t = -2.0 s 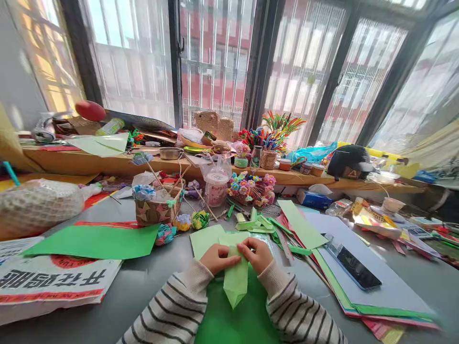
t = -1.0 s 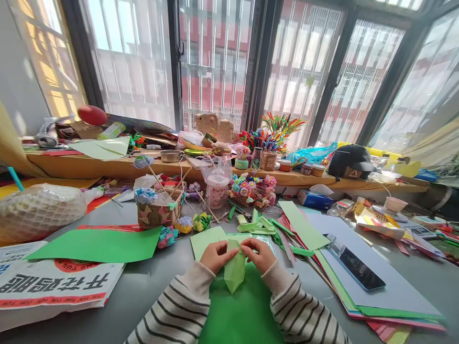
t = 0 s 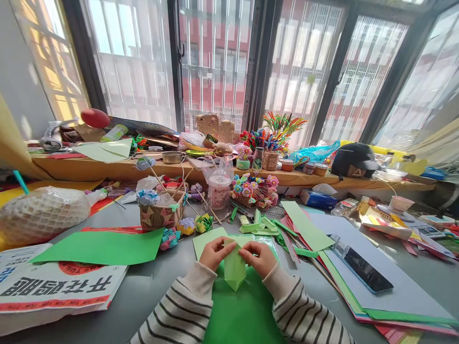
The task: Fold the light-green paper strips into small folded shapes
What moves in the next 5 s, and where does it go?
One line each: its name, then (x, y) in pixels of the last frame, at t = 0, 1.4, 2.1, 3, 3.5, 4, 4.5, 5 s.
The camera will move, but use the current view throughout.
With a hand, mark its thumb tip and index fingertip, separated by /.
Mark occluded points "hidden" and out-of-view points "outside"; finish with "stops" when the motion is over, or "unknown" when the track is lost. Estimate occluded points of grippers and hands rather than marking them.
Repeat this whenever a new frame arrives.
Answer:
light-green folded paper: (235, 266) (232, 237) (238, 233) (239, 234) (235, 233) (236, 233) stops
left hand: (237, 244)/(235, 245) (235, 242)/(224, 230) (236, 244)/(220, 226) (241, 251)/(227, 230) (239, 249)/(225, 230) (241, 249)/(229, 231) stops
right hand: (239, 251)/(242, 257) (243, 244)/(241, 251) (244, 249)/(238, 248) (241, 245)/(240, 247) (242, 245)/(241, 245) (242, 244)/(242, 248) (243, 242)/(243, 252) (246, 239)/(243, 248)

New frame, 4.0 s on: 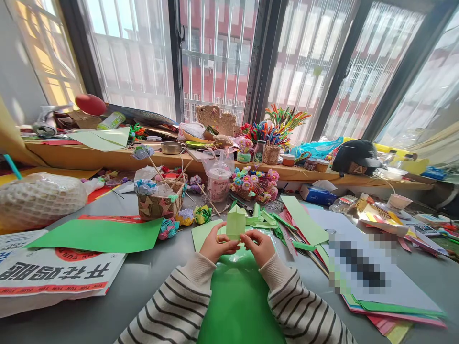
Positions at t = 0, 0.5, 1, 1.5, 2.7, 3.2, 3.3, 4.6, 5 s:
light-green folded paper: (235, 226) (239, 226) (238, 225) (238, 227) (246, 242) (242, 233) (241, 234) (237, 242) (236, 242)
left hand: (240, 241)/(228, 224) (242, 243)/(230, 224) (241, 242)/(229, 224) (241, 242)/(230, 226) (244, 261)/(240, 240) (233, 233)/(229, 233) (233, 233)/(230, 233) (234, 229)/(237, 234) (235, 233)/(236, 236)
right hand: (241, 236)/(241, 240) (242, 234)/(241, 244) (245, 231)/(242, 240) (241, 237)/(242, 244) (255, 224)/(251, 221) (252, 229)/(254, 229) (251, 231)/(251, 228) (244, 239)/(240, 235) (243, 239)/(239, 236)

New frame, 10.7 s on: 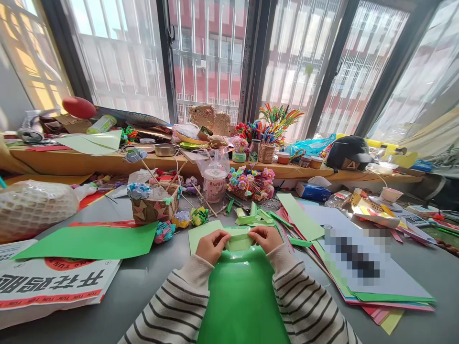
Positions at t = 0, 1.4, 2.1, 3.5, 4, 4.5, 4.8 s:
light-green folded paper: (239, 240) (232, 231) (233, 236) (236, 240) stops
right hand: (247, 234)/(247, 237) (239, 240)/(239, 239) (242, 238)/(243, 240) (241, 237)/(237, 237) (240, 238)/(241, 239) (241, 236)/(241, 242) (243, 232)/(242, 241)

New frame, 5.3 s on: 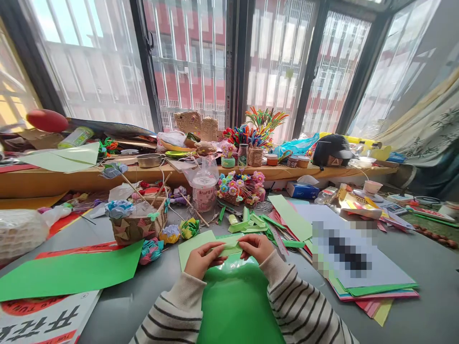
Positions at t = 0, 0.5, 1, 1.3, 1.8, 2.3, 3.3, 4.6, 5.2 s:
right hand: (238, 243)/(237, 244) (235, 242)/(236, 247) (234, 244)/(235, 250) (236, 241)/(238, 251) (232, 246)/(234, 250) (232, 248)/(235, 252) (232, 248)/(234, 254) (241, 240)/(241, 242) (237, 243)/(238, 248)

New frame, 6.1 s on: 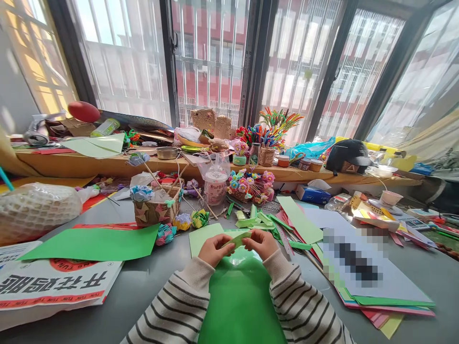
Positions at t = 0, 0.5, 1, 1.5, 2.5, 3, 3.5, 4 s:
left hand: (238, 245)/(236, 244) (234, 240)/(234, 241) (234, 238)/(231, 242) (236, 240)/(232, 240) (234, 238)/(233, 240) (235, 240)/(233, 240) (232, 236)/(230, 239) (232, 233)/(228, 239)
right hand: (242, 239)/(244, 240) (238, 240)/(239, 242) (236, 251)/(239, 255) (240, 239)/(239, 241) (242, 241)/(237, 240) (240, 243)/(236, 242) (241, 242)/(233, 235) (241, 244)/(231, 238)

